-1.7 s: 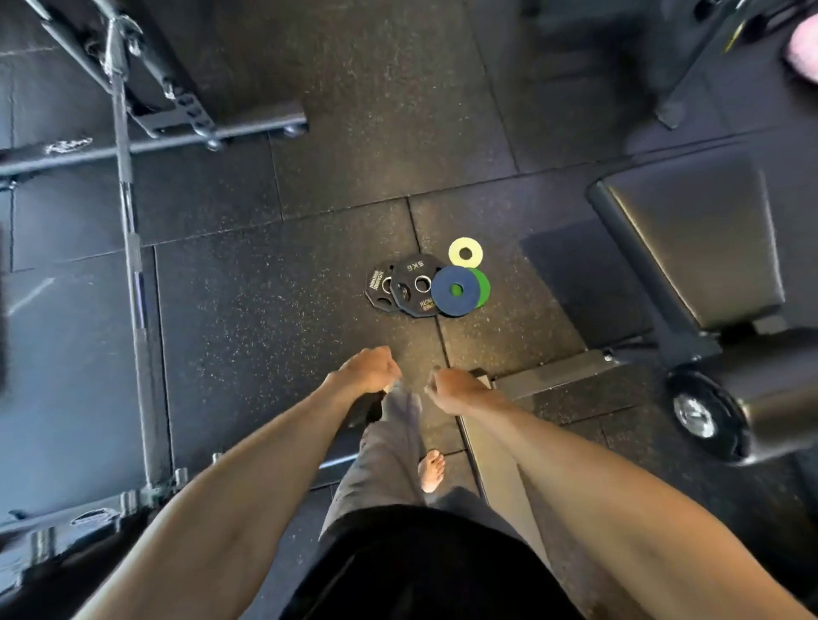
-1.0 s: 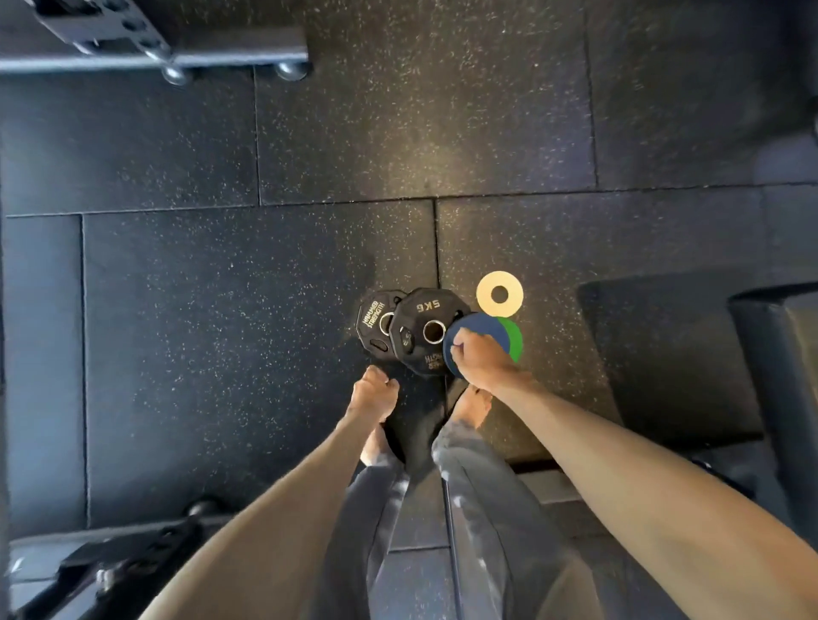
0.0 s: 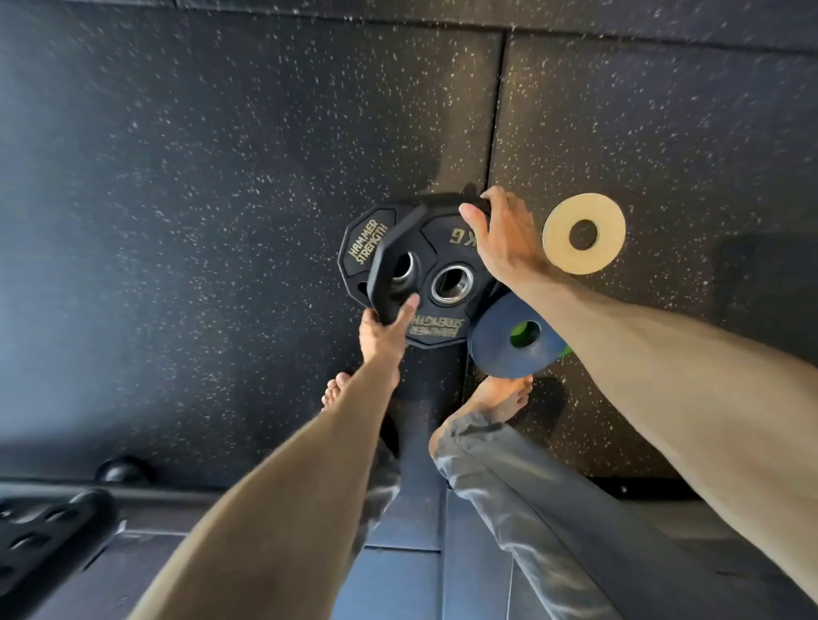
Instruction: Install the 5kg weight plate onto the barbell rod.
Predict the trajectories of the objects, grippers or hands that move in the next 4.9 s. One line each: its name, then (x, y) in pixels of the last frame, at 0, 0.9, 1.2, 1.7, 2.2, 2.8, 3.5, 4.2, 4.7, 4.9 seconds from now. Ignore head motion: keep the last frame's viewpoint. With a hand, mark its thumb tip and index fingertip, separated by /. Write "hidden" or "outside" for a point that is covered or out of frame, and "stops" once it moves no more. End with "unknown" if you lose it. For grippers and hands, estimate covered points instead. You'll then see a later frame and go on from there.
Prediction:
black 5kg weight plate: (444, 277) hidden hidden hidden hidden outside hidden hidden hidden hidden

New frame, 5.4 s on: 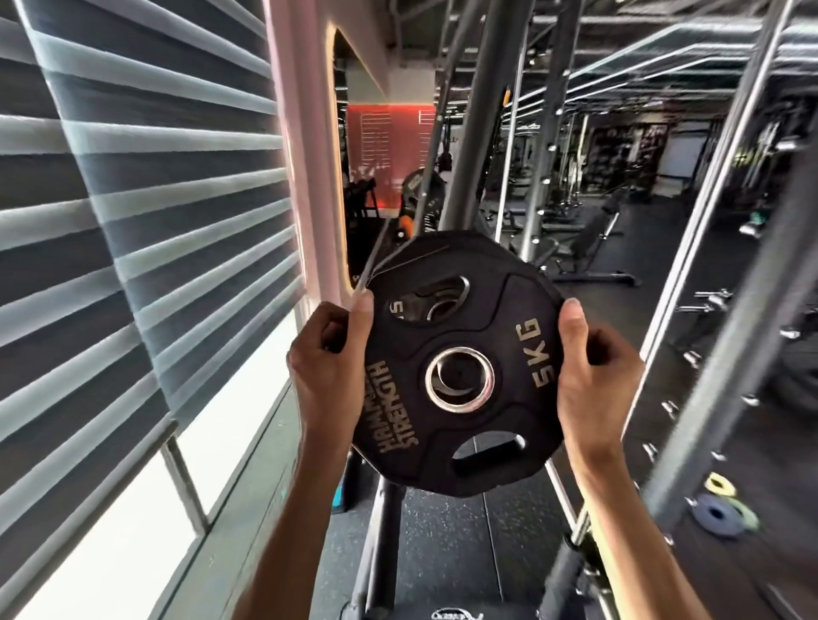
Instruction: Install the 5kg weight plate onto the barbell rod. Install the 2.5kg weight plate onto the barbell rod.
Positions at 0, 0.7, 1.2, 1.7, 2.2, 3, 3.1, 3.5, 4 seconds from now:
black 5kg weight plate: (459, 377) (462, 349) (459, 327) (449, 314) hidden hidden hidden hidden hidden
left hand: (364, 297)/(359, 345) (383, 283)/(378, 315) (379, 273)/(355, 258) (396, 459)/(400, 462) outside outside outside outside (793, 468)/(782, 476)
right hand: (572, 303)/(568, 364) (554, 298)/(554, 345) (538, 283)/(546, 289) (544, 440)/(547, 451) outside outside outside outside outside

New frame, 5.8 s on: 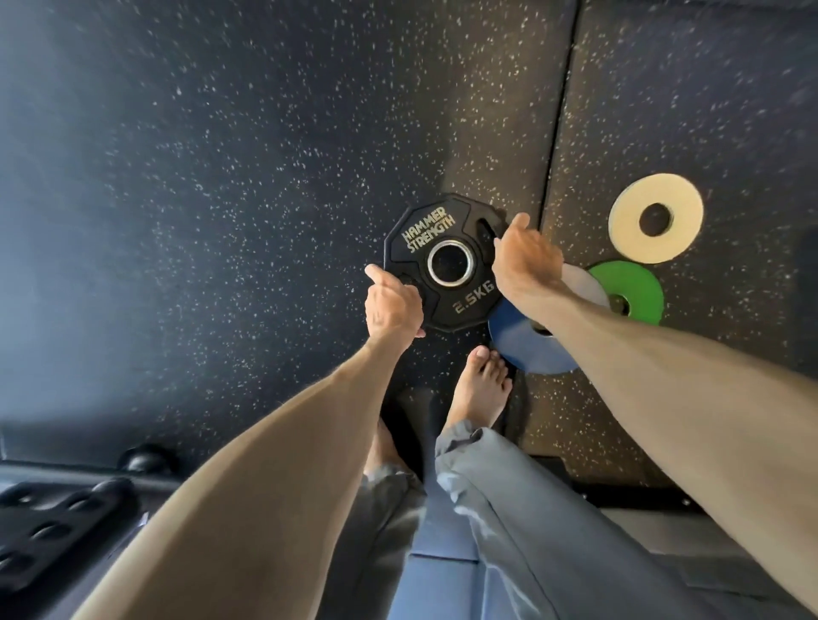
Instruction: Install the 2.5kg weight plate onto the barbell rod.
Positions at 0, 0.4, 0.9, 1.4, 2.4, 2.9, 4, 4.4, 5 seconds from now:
black 2.5kg weight plate: (449, 263) (459, 436) hidden hidden hidden hidden hidden hidden hidden
left hand: (399, 292)/(373, 283) (312, 468)/(258, 388) unknown
right hand: (510, 241)/(521, 234) (597, 467)/(631, 439) unknown

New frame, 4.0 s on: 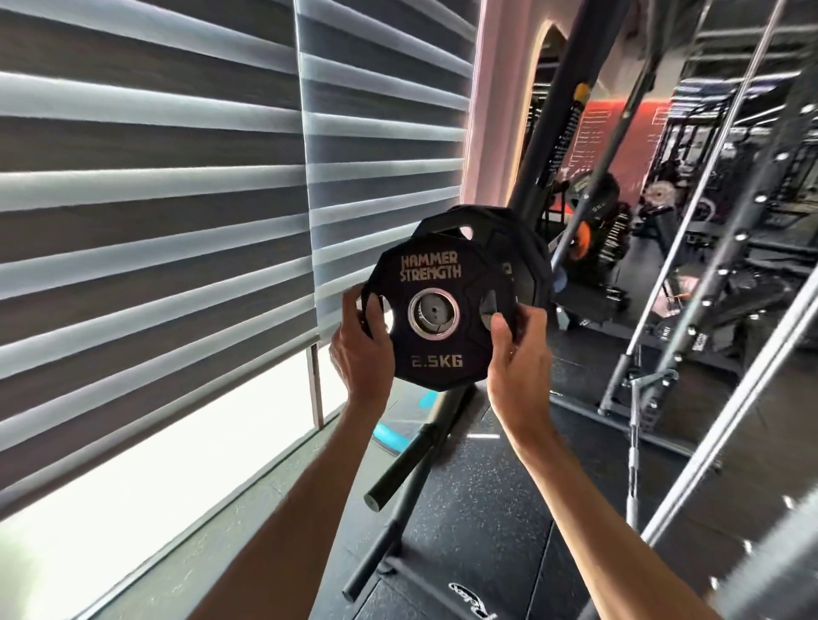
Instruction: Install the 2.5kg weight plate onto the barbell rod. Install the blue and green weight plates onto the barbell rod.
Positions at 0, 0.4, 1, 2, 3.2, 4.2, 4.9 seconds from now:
black 2.5kg weight plate: (435, 313) (442, 307) (458, 311) stops
left hand: (368, 297)/(364, 289) (384, 291)/(382, 287) (419, 353)/(414, 356) outside outside outside outside
right hand: (500, 315)/(503, 315) (499, 304)/(512, 302) (512, 353)/(524, 353) outside outside outside outside

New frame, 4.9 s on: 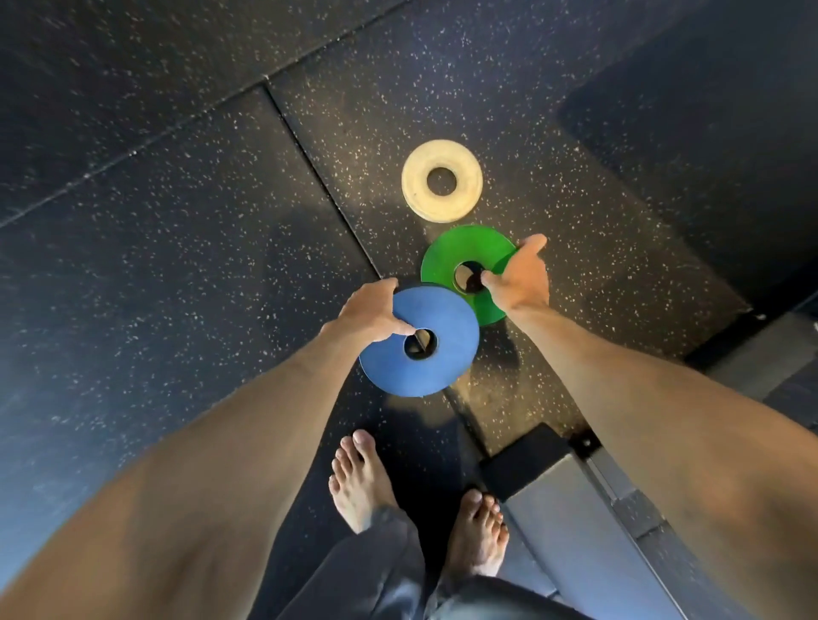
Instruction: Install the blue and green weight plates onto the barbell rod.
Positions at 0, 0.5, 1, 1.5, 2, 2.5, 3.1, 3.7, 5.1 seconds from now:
blue weight plate: (419, 341) (367, 431) hidden hidden hidden hidden hidden hidden hidden
green weight plate: (470, 275) (486, 400) hidden hidden hidden hidden hidden hidden hidden
left hand: (411, 332)/(390, 294) (339, 449)/(325, 397) unknown
right hand: (486, 276)/(519, 251) (511, 452)/(522, 406) unknown

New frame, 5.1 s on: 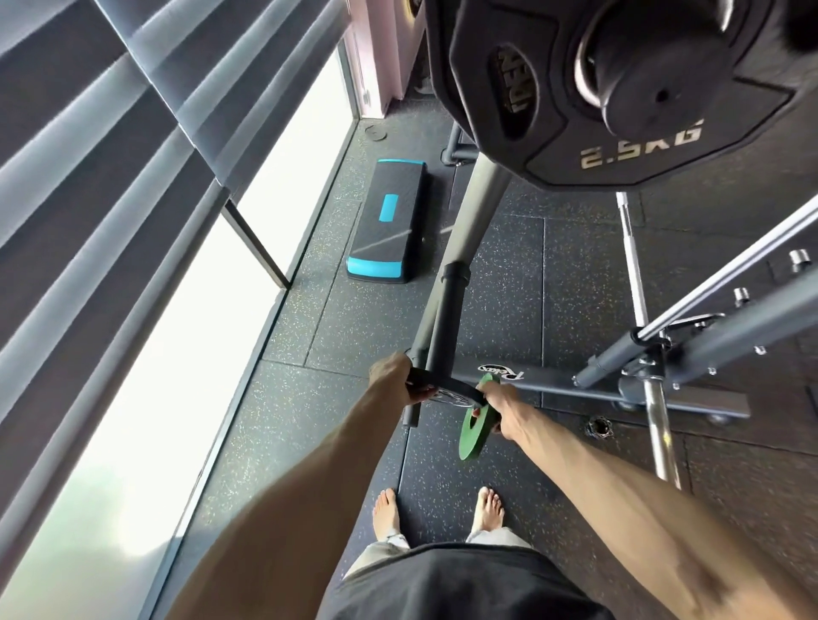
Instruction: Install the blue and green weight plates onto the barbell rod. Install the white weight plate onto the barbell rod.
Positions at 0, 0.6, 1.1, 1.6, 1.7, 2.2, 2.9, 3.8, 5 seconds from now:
blue weight plate: (445, 389) (455, 346) (466, 293) (448, 294) (448, 294) (448, 294) (448, 294) hidden hidden
green weight plate: (478, 418) (490, 373) (498, 370) (452, 397) (449, 396) (432, 380) (459, 320) hidden hidden
left hand: (410, 372)/(415, 371) (429, 333)/(430, 332) (434, 271)/(441, 280) (459, 393)/(446, 390) (454, 409)/(442, 391) (420, 370)/(427, 362) (451, 290)/(461, 278) outside outside
right hand: (479, 403)/(473, 400) (493, 353)/(499, 353) (512, 349)/(509, 355) (477, 380)/(477, 383) (472, 380)/(471, 383) (456, 364)/(447, 371) (478, 328)/(471, 326) outside outside

